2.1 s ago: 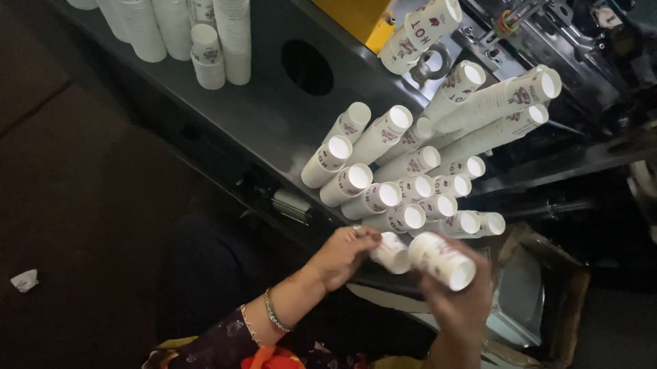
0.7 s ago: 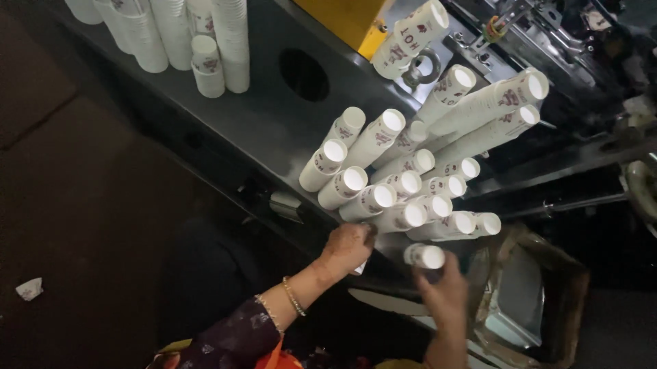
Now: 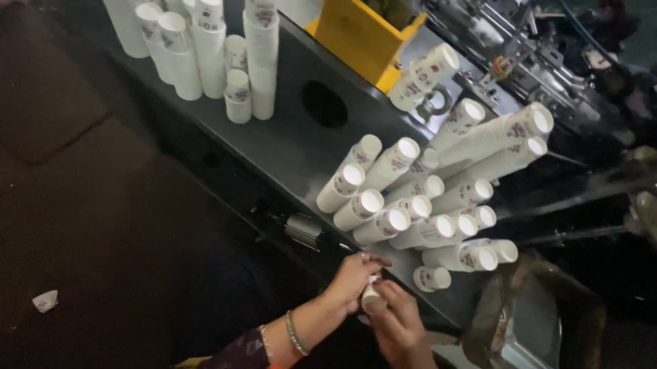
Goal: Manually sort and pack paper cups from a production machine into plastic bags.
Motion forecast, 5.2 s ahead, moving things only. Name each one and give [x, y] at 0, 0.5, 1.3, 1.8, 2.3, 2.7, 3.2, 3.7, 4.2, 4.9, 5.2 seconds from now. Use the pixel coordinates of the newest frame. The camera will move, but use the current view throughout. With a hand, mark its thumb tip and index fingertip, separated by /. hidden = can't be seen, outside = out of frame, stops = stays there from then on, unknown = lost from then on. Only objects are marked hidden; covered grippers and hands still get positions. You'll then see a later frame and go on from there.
single white paper cup: [373, 294] [469, 47] hidden hidden hidden hidden hidden hidden hidden hidden hidden
crooked stack of HOT paper cups: [423, 77] [423, 77] [412, 87] [158, 269] hidden hidden hidden hidden hidden hidden hidden
tall stack of paper cups: [262, 62] [262, 62] [262, 62] [262, 62] [262, 62] [262, 62] [272, 82] [289, 175] [509, 294] [446, 258] [454, 256]
left hand: [383, 267]/[389, 266] [259, 140]/[267, 142] [424, 103]/[416, 78] [158, 255]/[160, 256] [38, 323]/[49, 320] [242, 65]/[225, 62] [286, 87]/[261, 62] [311, 226]/[296, 198] [469, 305]/[466, 276] [376, 267]/[372, 264] [388, 263]/[379, 268]
right hand: [373, 311]/[375, 300] [462, 56]/[487, 46] [411, 97]/[419, 84] unknown

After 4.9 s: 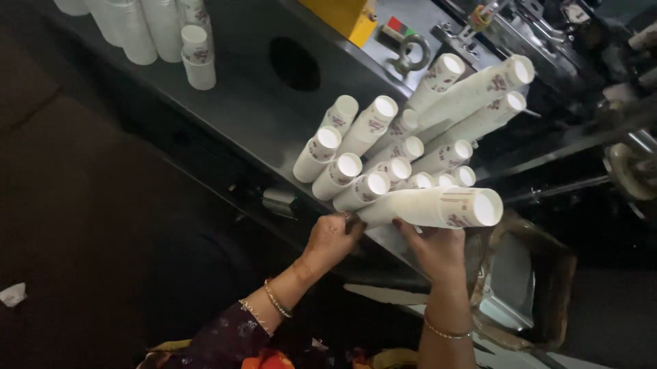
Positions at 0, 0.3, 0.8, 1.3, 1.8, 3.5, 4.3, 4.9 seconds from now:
tall stack of paper cups: [431, 208] [438, 205] [435, 205] [444, 243] [389, 207] [387, 201] stops
short stack of paper cups: [198, 57] [198, 57] [198, 57] [198, 57] [198, 57] [214, 50] [409, 230] [409, 220]
few nested paper cups: hidden hidden hidden hidden hidden [438, 268] [423, 229] [427, 217]
left hand: [364, 221]/[359, 220] [376, 217]/[367, 222] [380, 215]/[377, 230] [392, 235]/[383, 230] [352, 222]/[352, 224] [227, 74]/[214, 64] [380, 243]/[375, 243] [347, 236]/[342, 238]
right hand: [397, 222]/[412, 201] [398, 220]/[414, 197] [401, 221]/[416, 200] [410, 253]/[425, 233] [374, 227]/[378, 211] [435, 295]/[443, 274] [406, 238]/[429, 224] [440, 230]/[462, 214]

